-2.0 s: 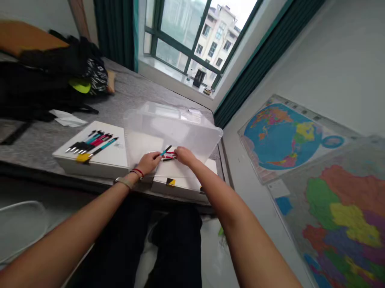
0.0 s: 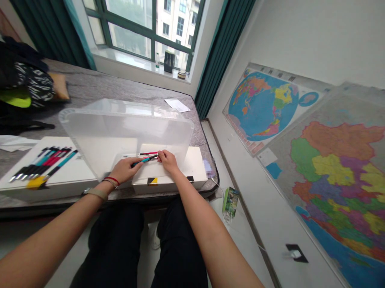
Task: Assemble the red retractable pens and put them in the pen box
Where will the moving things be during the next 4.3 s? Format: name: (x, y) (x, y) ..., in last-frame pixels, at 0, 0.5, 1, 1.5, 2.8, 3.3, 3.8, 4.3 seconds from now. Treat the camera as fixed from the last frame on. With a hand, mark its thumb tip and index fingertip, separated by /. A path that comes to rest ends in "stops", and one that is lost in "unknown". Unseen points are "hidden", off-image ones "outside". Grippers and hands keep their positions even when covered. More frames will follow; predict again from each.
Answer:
blue retractable pen: (147, 160) (146, 160) (145, 160) (146, 161) (144, 160) (134, 148) (132, 147) (125, 158)
left hand: (143, 164)/(145, 160) (142, 163)/(144, 161) (142, 163)/(145, 159) (142, 163)/(143, 160) (141, 163)/(146, 160) (136, 157)/(136, 154) (135, 152)/(135, 150) (135, 158)/(131, 157)
right hand: (159, 152)/(158, 158) (156, 154)/(156, 155) (157, 152)/(159, 161) (157, 152)/(159, 160) (157, 153)/(158, 161) (157, 152)/(158, 159) (156, 158)/(157, 160) (155, 160)/(156, 159)

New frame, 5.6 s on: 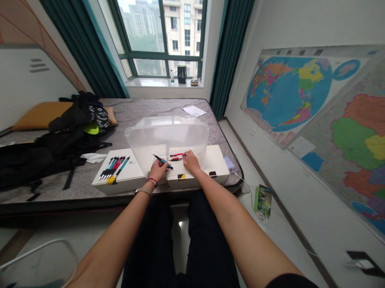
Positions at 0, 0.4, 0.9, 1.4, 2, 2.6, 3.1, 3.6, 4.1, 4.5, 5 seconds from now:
left hand: (169, 163)/(166, 162) (170, 162)/(167, 162) (171, 163)/(167, 162) (173, 167)/(172, 166) (173, 168)/(172, 168) (174, 169)/(172, 168) (172, 164)/(169, 162) stops
right hand: (185, 158)/(183, 156) (185, 156)/(182, 156) (193, 156)/(188, 150) (190, 155)/(186, 153) (159, 158)/(159, 157) (165, 160)/(163, 160) (178, 157)/(179, 157) (180, 163)/(178, 161) stops

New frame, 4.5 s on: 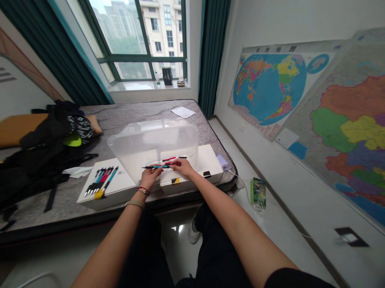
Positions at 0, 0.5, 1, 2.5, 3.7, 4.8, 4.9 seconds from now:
blue retractable pen: (156, 167) (157, 168) (156, 168) (157, 168) (118, 172) (115, 178) (115, 178)
left hand: (163, 168)/(161, 166) (163, 169)/(161, 166) (162, 169)/(161, 166) (163, 169)/(161, 167) (121, 180)/(118, 173) (163, 164)/(164, 163) (164, 164)/(165, 164)
right hand: (170, 167)/(170, 165) (171, 167)/(171, 165) (171, 163)/(170, 165) (171, 166)/(171, 167) (175, 162)/(174, 165) (177, 160)/(176, 163) (179, 158)/(177, 162)

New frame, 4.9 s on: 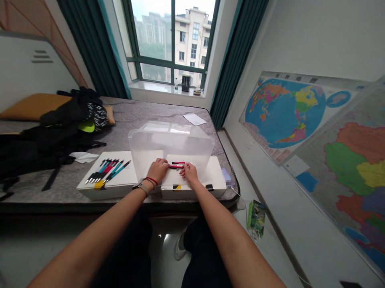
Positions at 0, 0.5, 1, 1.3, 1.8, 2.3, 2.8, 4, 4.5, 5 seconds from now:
black pen grip with refill: (169, 166) (168, 161) (164, 161) (158, 158) (165, 162) (160, 157) (160, 158) (166, 160) stops
left hand: (168, 167)/(169, 167) (165, 165)/(165, 164) (162, 163)/(163, 158) (158, 162)/(159, 159) (162, 164)/(164, 163) (159, 162)/(162, 161) (160, 162)/(162, 161) (166, 163)/(164, 162) stops
right hand: (184, 164)/(181, 167) (184, 164)/(182, 166) (180, 165)/(179, 169) (179, 166)/(179, 168) (178, 159)/(177, 159) (178, 162)/(178, 163) (178, 162)/(179, 164) (181, 160)/(180, 161) (174, 162)/(174, 163) (175, 158)/(175, 159)

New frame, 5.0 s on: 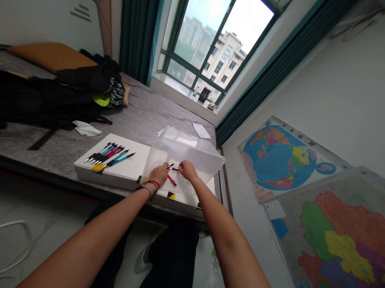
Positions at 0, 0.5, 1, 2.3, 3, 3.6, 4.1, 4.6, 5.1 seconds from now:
black pen grip with refill: (171, 166) (173, 168) (174, 170) (176, 171) (175, 170) (176, 171) (176, 171) (174, 170) (172, 169)
right hand: (179, 168)/(178, 168) (182, 165)/(182, 166) (182, 167)/(181, 169) (186, 168)/(184, 170) (185, 169)/(183, 171) (181, 169)/(179, 171) (188, 169)/(183, 167) (184, 169)/(180, 169) (181, 172)/(183, 175)

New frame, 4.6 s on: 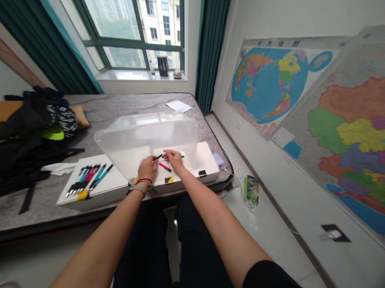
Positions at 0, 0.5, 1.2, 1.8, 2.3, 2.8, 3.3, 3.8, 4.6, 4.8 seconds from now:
red pen barrel: (165, 166) (165, 166) (164, 165) (173, 153) (172, 154) (173, 151) (168, 156) (167, 157) (164, 150) (162, 150)
black pen grip with refill: (159, 157) (157, 157) (158, 157) (154, 157) (155, 158) (154, 157) (153, 158) (159, 162) (157, 155) (153, 148)
left hand: (157, 160)/(157, 159) (155, 159)/(156, 159) (155, 160)/(156, 159) (152, 160)/(153, 157) (152, 160)/(154, 158) (152, 160)/(153, 158) (156, 160)/(156, 157) (161, 165)/(162, 162) (160, 158)/(161, 156) (158, 152)/(160, 149)
right hand: (166, 150)/(163, 153) (166, 155)/(169, 157) (169, 167)/(168, 165) (177, 155)/(176, 154) (176, 155)/(176, 154) (176, 153)/(177, 152) (172, 156)/(172, 154) (172, 156)/(171, 153) (167, 152)/(169, 150) (165, 154)/(169, 152)

